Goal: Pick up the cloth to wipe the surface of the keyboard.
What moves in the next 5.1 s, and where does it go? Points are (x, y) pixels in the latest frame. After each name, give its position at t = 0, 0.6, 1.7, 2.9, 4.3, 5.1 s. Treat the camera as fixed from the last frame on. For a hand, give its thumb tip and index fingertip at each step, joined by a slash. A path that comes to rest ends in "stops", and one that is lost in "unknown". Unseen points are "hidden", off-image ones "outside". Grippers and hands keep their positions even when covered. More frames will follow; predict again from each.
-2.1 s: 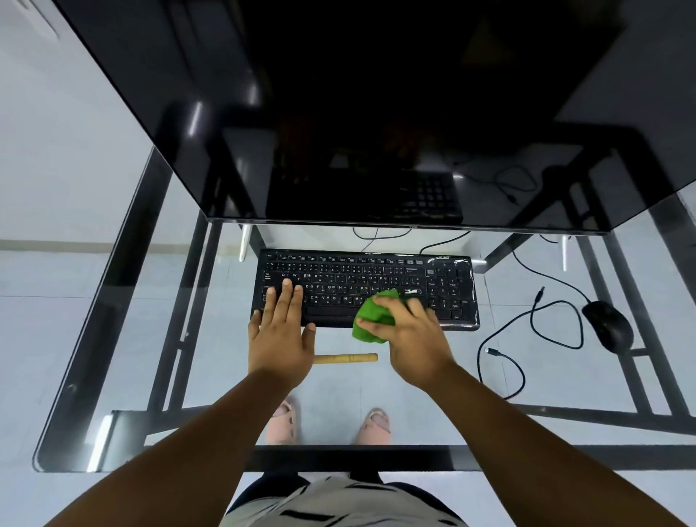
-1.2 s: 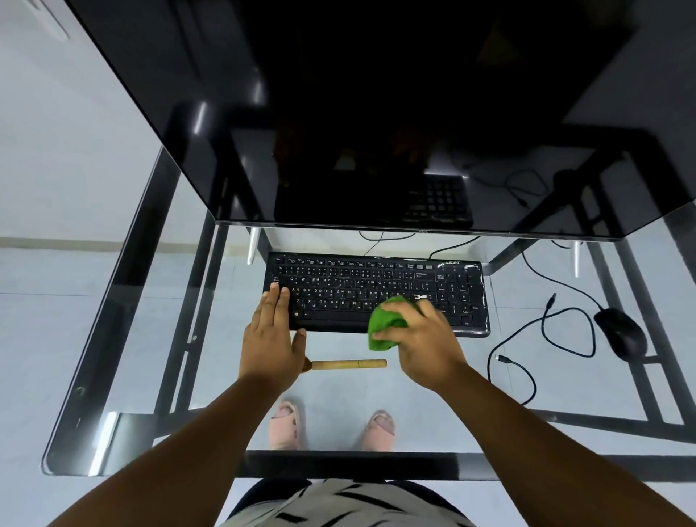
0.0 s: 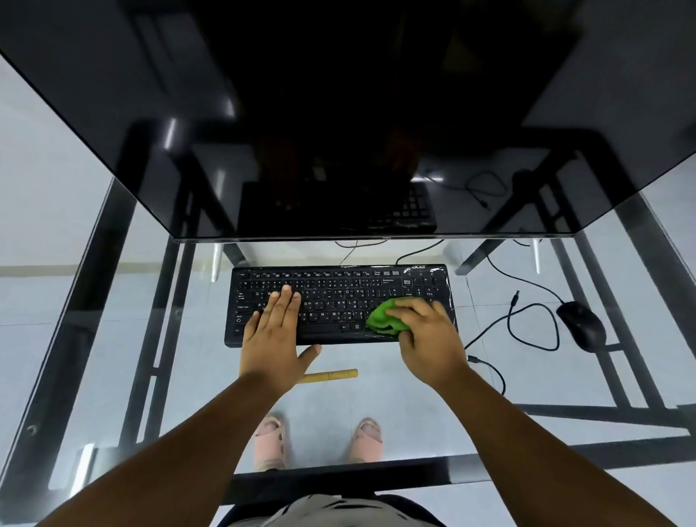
green cloth with black trim: (388, 316) (371, 270) (338, 265) (413, 266) (437, 263) (440, 268)
left hand: (319, 339)/(292, 291) (315, 342)/(286, 267) (309, 343)/(281, 261) (360, 339)/(340, 257) (359, 339)/(342, 257) (369, 341)/(350, 257)
right hand: (409, 331)/(390, 309) (386, 284)/(369, 266) (348, 282)/(334, 262) (422, 285)/(405, 259) (444, 281)/(428, 254) (452, 285)/(439, 262)

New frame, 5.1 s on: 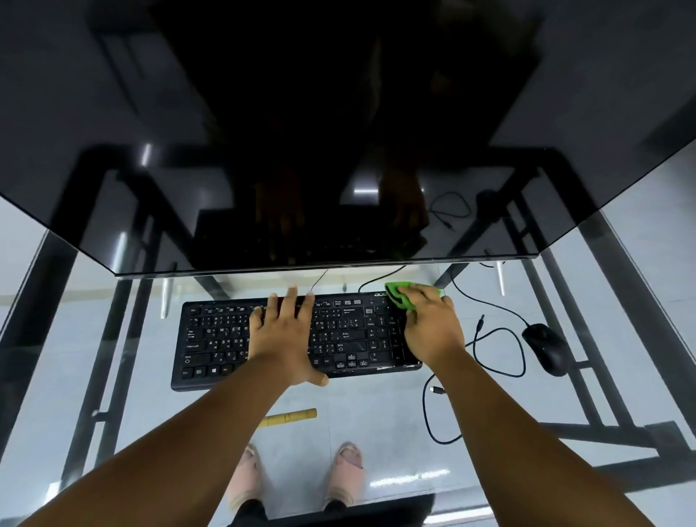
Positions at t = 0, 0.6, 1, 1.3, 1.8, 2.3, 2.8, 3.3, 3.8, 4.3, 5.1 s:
green cloth with black trim: (402, 294) (405, 296) (422, 346) (416, 368) (411, 367) (327, 364) (302, 368) (324, 366) (347, 351) (409, 334) (360, 338)
left hand: (328, 376)/(307, 287) (341, 380)/(322, 291) (341, 379)/(322, 290) (342, 379)/(313, 296) (319, 396)/(285, 316) (284, 402)/(243, 322) (282, 403)/(244, 326) (264, 406)/(224, 328) (292, 394)/(254, 325) (312, 386)/(276, 321) (267, 364)/(266, 343)
right hand: (415, 312)/(401, 287) (414, 313)/(405, 285) (430, 370)/(414, 340) (431, 393)/(405, 372) (428, 392)/(402, 378) (351, 391)/(316, 381) (325, 397)/(289, 386) (344, 391)/(313, 380) (365, 376)/(339, 354) (423, 356)/(407, 332) (356, 352)/(372, 322)

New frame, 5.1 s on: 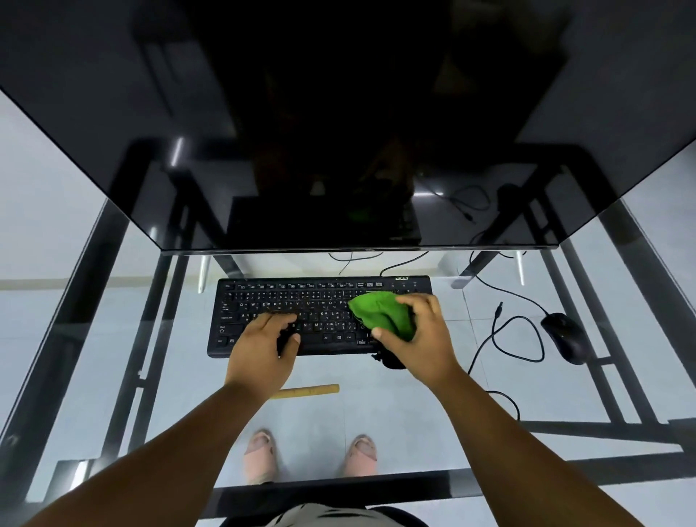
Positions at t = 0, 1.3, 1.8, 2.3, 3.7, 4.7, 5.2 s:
green cloth with black trim: (382, 315) (359, 306) (353, 348) (342, 334) (286, 349) (362, 320) (329, 276)
left hand: (294, 336)/(294, 317) (340, 310)/(324, 305) (334, 347)/(325, 342) (287, 321)/(286, 292) (228, 335)/(230, 298) (321, 355)/(289, 278) (296, 354)/(261, 270)
right hand: (378, 328)/(393, 301) (383, 310)/(389, 281) (370, 331)/(375, 335) (343, 344)/(337, 304) (303, 368)/(274, 349) (361, 342)/(358, 303) (329, 277)/(337, 257)

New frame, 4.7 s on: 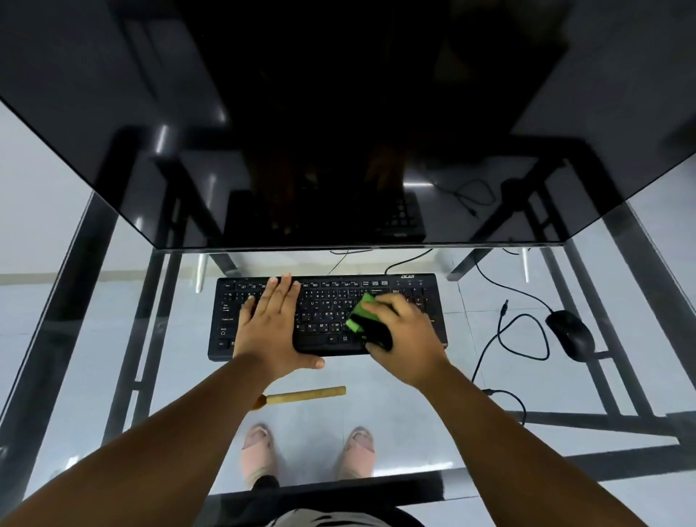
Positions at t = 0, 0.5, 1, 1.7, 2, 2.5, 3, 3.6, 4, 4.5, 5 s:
green cloth with black trim: (369, 321) (334, 275) (341, 274) (249, 275) (223, 292) (214, 322) (214, 301) (316, 275) (382, 287) (408, 300) (429, 284)
left hand: (327, 358)/(292, 277) (301, 357)/(262, 269) (256, 359)/(201, 280) (237, 357)/(195, 286) (232, 359)/(184, 290) (218, 363)/(185, 290) (215, 365)/(186, 292) (239, 344)/(192, 282) (288, 329)/(256, 274) (348, 345)/(320, 270) (348, 345)/(320, 268)
right hand: (367, 343)/(364, 303) (334, 277)/(342, 256) (338, 281)/(346, 263) (250, 279)/(247, 263) (245, 311)/(213, 299) (237, 335)/(209, 332) (231, 313)/(206, 305) (318, 284)/(319, 265) (381, 301)/(384, 277) (410, 321)/(409, 295) (432, 297)/(431, 275)

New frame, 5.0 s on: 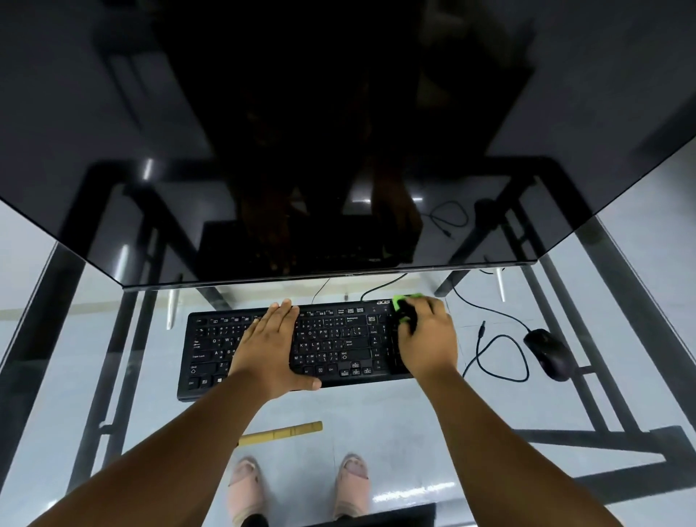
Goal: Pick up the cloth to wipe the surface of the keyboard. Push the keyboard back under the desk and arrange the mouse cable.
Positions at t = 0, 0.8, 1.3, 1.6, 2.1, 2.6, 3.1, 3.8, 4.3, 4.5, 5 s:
green cloth with black trim: (405, 309) (360, 302) (371, 307) (372, 321) (380, 337) (356, 355) (338, 373) (194, 455) (218, 486) (223, 466) (222, 459)
small wooden-handled brush: (273, 435) (273, 435) (273, 435) (273, 435) (273, 435) (273, 435) (273, 435) (293, 435) (308, 435) (298, 438) (290, 441)
left hand: (323, 378)/(293, 299) (322, 377)/(281, 300) (320, 376)/(280, 301) (304, 363)/(276, 309) (271, 348)/(268, 331) (337, 375)/(333, 353) (314, 360)/(319, 353) (202, 434)/(214, 416) (227, 462)/(240, 454) (232, 455)/(240, 421) (239, 440)/(231, 390)
right hand: (408, 322)/(406, 300) (367, 306)/(362, 292) (379, 315)/(369, 296) (364, 339)/(375, 295) (403, 329)/(400, 327) (387, 332)/(364, 329) (366, 343)/(358, 357) (262, 440)/(265, 413) (299, 448)/(310, 441) (287, 452)/(301, 443) (281, 430)/(304, 432)

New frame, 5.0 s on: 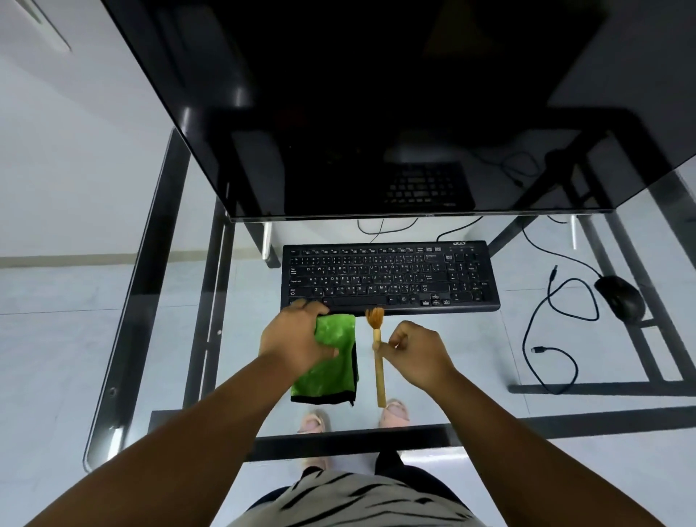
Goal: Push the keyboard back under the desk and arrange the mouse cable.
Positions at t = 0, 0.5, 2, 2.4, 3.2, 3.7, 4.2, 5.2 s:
green cloth with black trim: (327, 362) (326, 345) stops
black keyboard: (388, 278) (385, 280) (381, 243) stops
small wooden-handled brush: (378, 356) (374, 318) stops
black wired mouse: (621, 299) (621, 299) (621, 299) (621, 299) (621, 299) (623, 294) (599, 261) (551, 239)
left hand: (340, 349)/(328, 309) (336, 310)/(294, 268) (325, 271)/(296, 230) (325, 271)/(297, 232) (458, 264)/(436, 231) (514, 268)/(492, 236) (495, 256)/(471, 226) (472, 258)/(451, 227)
right hand: (373, 345)/(393, 348) (421, 305)/(449, 260) (433, 269)/(461, 227) (433, 271)/(462, 228) (528, 257)/(542, 232) (620, 291)/(633, 276) (592, 261)/(604, 250) (570, 225)/(568, 227)

